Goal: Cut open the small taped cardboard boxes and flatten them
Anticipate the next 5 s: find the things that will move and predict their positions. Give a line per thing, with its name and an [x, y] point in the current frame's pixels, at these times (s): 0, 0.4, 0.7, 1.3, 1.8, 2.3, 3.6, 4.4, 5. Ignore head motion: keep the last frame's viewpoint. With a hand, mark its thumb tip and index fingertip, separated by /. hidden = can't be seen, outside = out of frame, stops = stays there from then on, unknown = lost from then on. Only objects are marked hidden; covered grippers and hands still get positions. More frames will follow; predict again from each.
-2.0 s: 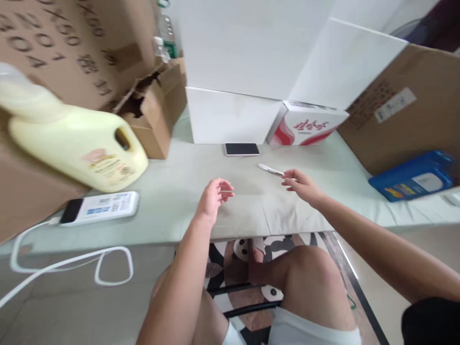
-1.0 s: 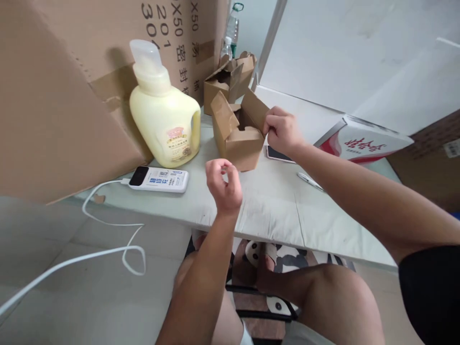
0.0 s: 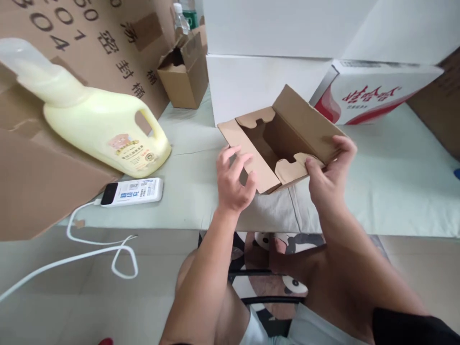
small brown cardboard box: [279, 144] [312, 170] [324, 178] [282, 142] [332, 164] [308, 169] [313, 169] [320, 172] [321, 172]
white utility knife: [304, 157] [304, 157] [304, 157] [304, 157] [304, 157] [304, 157] [334, 157] [346, 187] [325, 191]
left hand: [247, 170]/[251, 161] [232, 152]/[233, 135] [252, 160]/[253, 146] [218, 149]/[230, 161] [252, 164]/[243, 154] [269, 175]/[274, 157] [273, 174]/[279, 158] [289, 185]/[293, 165] [289, 184]/[292, 166]
right hand: [312, 162]/[326, 142] [332, 176]/[336, 154] [349, 186]/[318, 183] [322, 189]/[294, 175] [325, 188]/[305, 180] [314, 172]/[310, 160] [325, 160]/[327, 161] [325, 165]/[310, 158] [309, 172]/[295, 165]

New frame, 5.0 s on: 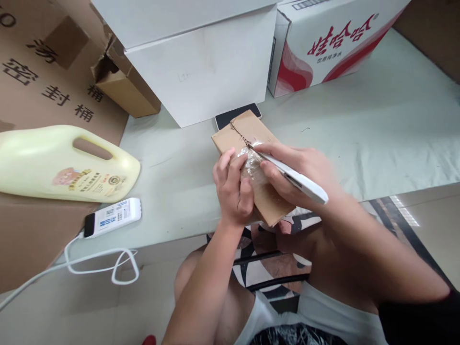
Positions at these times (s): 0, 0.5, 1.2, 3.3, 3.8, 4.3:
small brown cardboard box: [255, 167] [255, 167] [256, 165] [241, 138] [234, 142] [239, 136]
white utility knife: [291, 174] [311, 180] [362, 151] [296, 160] [288, 167] [296, 158]
left hand: [245, 180]/[248, 157] [245, 181]/[248, 158] [230, 174]/[234, 153] [211, 157]/[212, 151] [205, 162]/[188, 146] [232, 167]/[211, 156]
right hand: [260, 162]/[252, 155] [274, 166]/[262, 165] [338, 134]/[325, 129] [265, 165]/[282, 152] [262, 171]/[275, 157] [267, 164]/[284, 148]

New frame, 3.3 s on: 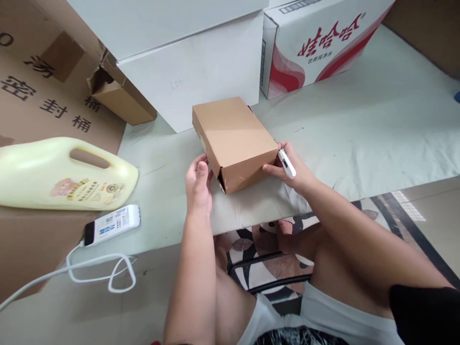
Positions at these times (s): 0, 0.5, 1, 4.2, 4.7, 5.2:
small brown cardboard box: [234, 142] [227, 146] [233, 140] [236, 184] [231, 183] [218, 155]
white utility knife: [287, 163] [278, 170] [286, 161] [320, 153] [304, 154] [303, 155]
left hand: [204, 162]/[207, 155] [199, 167]/[182, 152] [227, 171]/[207, 160] unknown
right hand: [260, 168]/[277, 153] [257, 174]/[270, 159] [262, 166]/[279, 149] [291, 153]/[298, 148] [283, 150]/[290, 148] [279, 147]/[294, 143]

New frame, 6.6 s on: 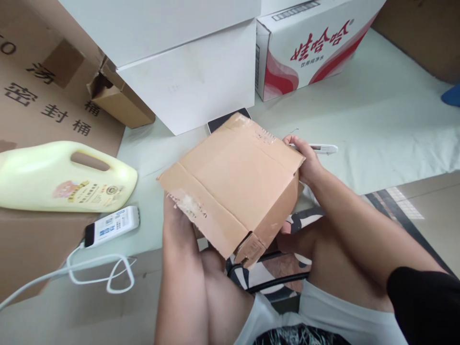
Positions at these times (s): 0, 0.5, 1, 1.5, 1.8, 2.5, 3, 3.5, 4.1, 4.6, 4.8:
small brown cardboard box: [234, 184] [239, 161] [236, 161] [230, 158] stops
white utility knife: [318, 149] [310, 151] [307, 153] [297, 161] [296, 161] stops
right hand: [293, 136]/[288, 148] [278, 149]/[292, 144] [277, 147]/[287, 146] [266, 160]/[277, 158] [266, 158]/[275, 158] [265, 158]/[274, 159] [265, 158]/[274, 159] [266, 157]/[268, 157] stops

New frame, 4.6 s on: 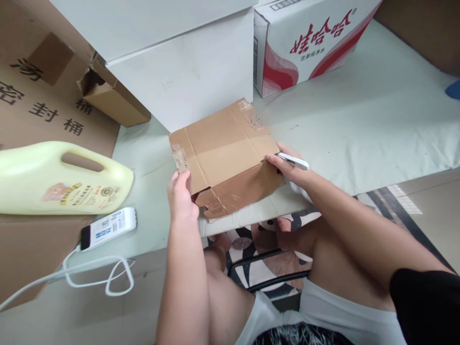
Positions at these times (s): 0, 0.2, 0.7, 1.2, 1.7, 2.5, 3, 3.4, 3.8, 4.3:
white utility knife: [293, 160] [293, 160] [293, 160] [293, 161] [292, 161] [291, 159] [292, 160] [309, 152] [305, 152] [300, 153]
right hand: [265, 156]/[268, 156] [265, 156]/[268, 157] [265, 156]/[267, 157] [265, 155]/[271, 157] [264, 155]/[270, 157] [264, 155]/[266, 156] [265, 154]/[270, 156] [280, 145]/[284, 152] [278, 144]/[280, 150] [274, 142]/[279, 151]

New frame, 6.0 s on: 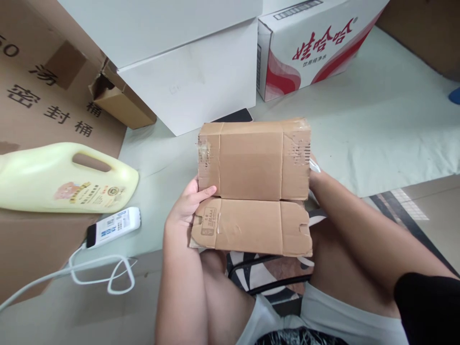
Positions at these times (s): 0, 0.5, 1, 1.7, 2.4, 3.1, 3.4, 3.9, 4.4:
small brown cardboard box: [253, 185] [251, 181] [210, 157] [237, 174] [239, 177] stops
white utility knife: hidden hidden [304, 153] [298, 154] [292, 156] [290, 157] [287, 160] stops
left hand: [220, 187]/[214, 176] [221, 185]/[216, 175] [182, 169]/[181, 165] [203, 171]/[200, 169] [207, 172]/[205, 173] stops

